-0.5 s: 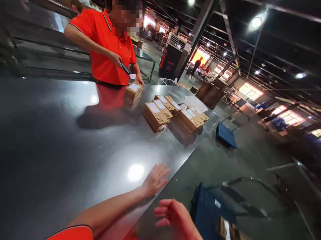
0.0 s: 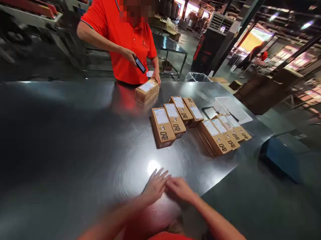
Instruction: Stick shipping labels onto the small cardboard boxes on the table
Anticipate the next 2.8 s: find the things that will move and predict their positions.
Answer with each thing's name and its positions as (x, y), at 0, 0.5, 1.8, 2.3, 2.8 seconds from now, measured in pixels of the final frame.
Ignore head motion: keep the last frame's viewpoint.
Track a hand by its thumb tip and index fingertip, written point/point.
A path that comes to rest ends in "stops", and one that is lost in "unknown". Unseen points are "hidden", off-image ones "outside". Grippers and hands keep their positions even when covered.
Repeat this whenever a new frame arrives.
long labelled cardboard box: (162, 127) (159, 125) (112, 111) (117, 100) (117, 100)
long labelled cardboard box: (175, 119) (174, 119) (131, 108) (134, 102) (134, 102)
long labelled cardboard box: (181, 110) (180, 111) (145, 106) (147, 103) (147, 103)
long labelled cardboard box: (193, 111) (190, 108) (157, 102) stops
left hand: (162, 186)/(170, 176) (181, 135)/(177, 124) (136, 123)/(134, 110) (162, 168)/(164, 159) (221, 145)/(208, 141)
right hand: (166, 182)/(165, 187) (187, 111)/(186, 107) (152, 102)/(158, 96) unknown

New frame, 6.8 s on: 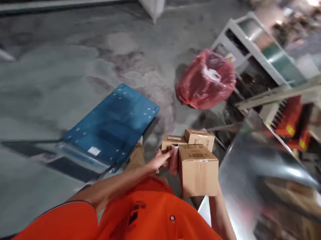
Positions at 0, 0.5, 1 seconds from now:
small cardboard box: hidden (278, 234) (290, 232)
small cardboard box: hidden (231, 199) (292, 202)
white shipping label: hidden (245, 211) (289, 229)

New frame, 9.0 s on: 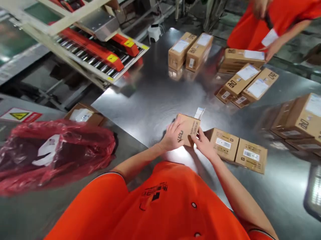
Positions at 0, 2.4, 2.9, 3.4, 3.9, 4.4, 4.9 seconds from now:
small cardboard box: (187, 130) (172, 124) (176, 123) (172, 121) stops
small cardboard box: (222, 144) (222, 144) (222, 144) (209, 138) (209, 140) (205, 139) (204, 135)
left hand: (185, 143)/(185, 123) (165, 119)/(171, 128) (190, 114)/(192, 107) (199, 137)/(196, 129) (192, 148)/(194, 138) (184, 136)/(192, 139) (184, 131)/(187, 134)
right hand: (190, 136)/(191, 128) (176, 138)/(180, 129) (224, 126)/(224, 121) (238, 146)/(236, 141) (209, 157)/(207, 148) (193, 152)/(197, 141) (213, 137)/(219, 132)

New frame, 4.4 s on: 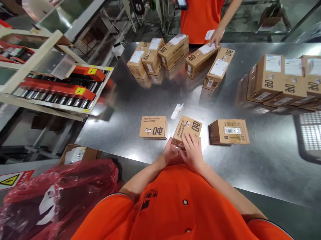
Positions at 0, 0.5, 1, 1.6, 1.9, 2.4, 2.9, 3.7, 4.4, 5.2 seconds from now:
small cardboard box: (230, 132) (230, 132) (230, 132) (230, 132) (230, 132) (229, 131) (235, 140) (234, 132) (242, 139) (234, 134)
left hand: (171, 136)/(180, 136) (169, 132)/(174, 133) (172, 126)/(171, 117) (185, 151)/(187, 140) (182, 150)/(186, 141) (212, 142)/(211, 132) (213, 139)/(225, 152) (225, 143)/(218, 136) (231, 146)/(236, 145) (237, 158)/(243, 155)
right hand: (181, 149)/(181, 137) (195, 127)/(200, 120) (192, 132)/(197, 125) (190, 131)/(194, 124) (190, 132)/(194, 124) (248, 126)/(239, 129) (238, 153)/(234, 140) (250, 131)/(244, 124) (243, 129)/(239, 129) (248, 127)/(241, 127)

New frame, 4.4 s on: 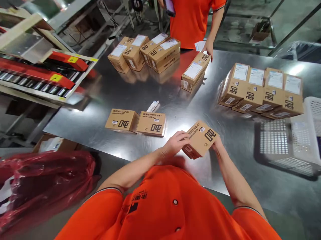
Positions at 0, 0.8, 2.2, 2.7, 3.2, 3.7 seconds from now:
small cardboard box: (200, 139) (196, 134) (184, 132) stops
white shipping label: (153, 107) (153, 107) (163, 101) (183, 119) (198, 159) hidden
left hand: (187, 144)/(191, 143) (194, 156)/(200, 154) (162, 99)/(162, 100) (181, 116)/(180, 117) (199, 151)/(197, 143) unknown
right hand: (206, 130)/(205, 130) (208, 128)/(207, 129) (184, 120)/(186, 116) (185, 121)/(186, 112) (211, 162)/(208, 154) (267, 151)/(269, 129)

